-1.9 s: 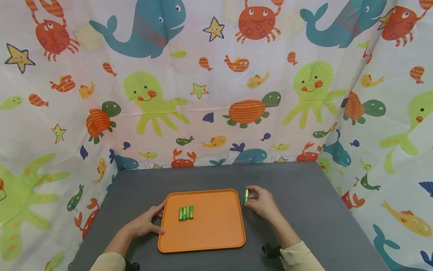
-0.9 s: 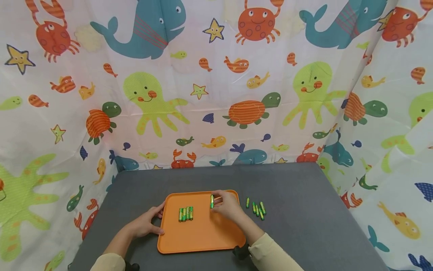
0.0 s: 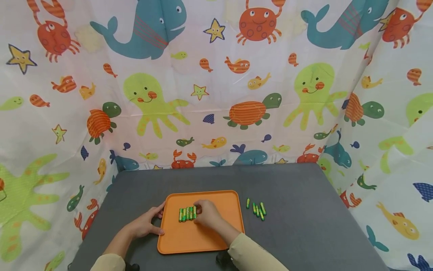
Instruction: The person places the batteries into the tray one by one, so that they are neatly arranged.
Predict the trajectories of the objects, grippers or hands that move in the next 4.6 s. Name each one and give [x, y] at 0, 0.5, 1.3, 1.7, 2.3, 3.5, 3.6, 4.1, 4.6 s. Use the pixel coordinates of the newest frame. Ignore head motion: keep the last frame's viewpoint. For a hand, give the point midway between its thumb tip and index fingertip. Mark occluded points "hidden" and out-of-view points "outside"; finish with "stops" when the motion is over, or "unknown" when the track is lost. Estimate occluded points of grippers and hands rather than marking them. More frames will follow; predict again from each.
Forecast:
green and yellow battery: [263, 209] [263, 209] [263, 209] [263, 209] [263, 209] [269, 205] [267, 204] [248, 199] [226, 198]
right hand: [196, 211] [196, 211] [206, 202] [236, 195] [268, 204] [269, 204] [268, 203] [249, 198] [227, 198]

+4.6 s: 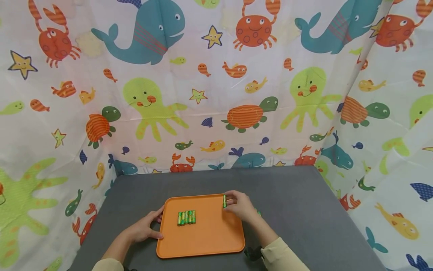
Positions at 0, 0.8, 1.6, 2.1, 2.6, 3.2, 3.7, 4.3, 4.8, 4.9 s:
green and yellow battery: [225, 201] [203, 211] [198, 215] stops
green and yellow battery: [260, 217] [260, 217] [260, 217] [260, 217] [260, 217] [260, 217] [260, 216] [258, 209] [236, 205] [230, 205]
right hand: [226, 200] [204, 211] [205, 210] [218, 203] [239, 202] [260, 210] [261, 217] [259, 208] [236, 205] [230, 205]

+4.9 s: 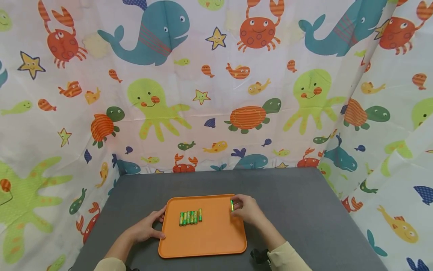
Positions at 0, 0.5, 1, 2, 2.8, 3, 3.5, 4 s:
green and yellow battery: [232, 205] [210, 212] [202, 214] stops
green and yellow battery: [258, 215] [258, 215] [258, 215] hidden [256, 215] [257, 215] [250, 205] [228, 205]
right hand: [232, 206] [211, 211] [206, 212] [244, 206] [257, 215] [258, 214] [250, 204] [228, 204]

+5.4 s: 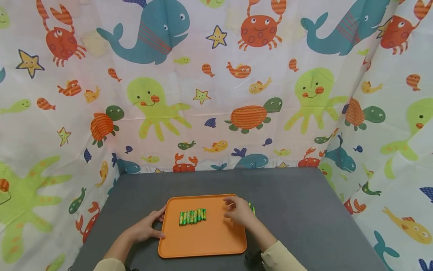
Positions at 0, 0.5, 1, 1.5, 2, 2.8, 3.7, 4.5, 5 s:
green and yellow battery: [254, 211] [254, 211] [253, 213] [248, 205] [222, 207] [208, 214] stops
green and yellow battery: [250, 205] [250, 205] [250, 205] [250, 205] [250, 205] [250, 205] [249, 208] [238, 204] [219, 208]
right hand: [225, 206] [250, 206] [255, 213] [248, 205] [223, 207] [221, 205] [248, 206] [238, 203] [219, 207]

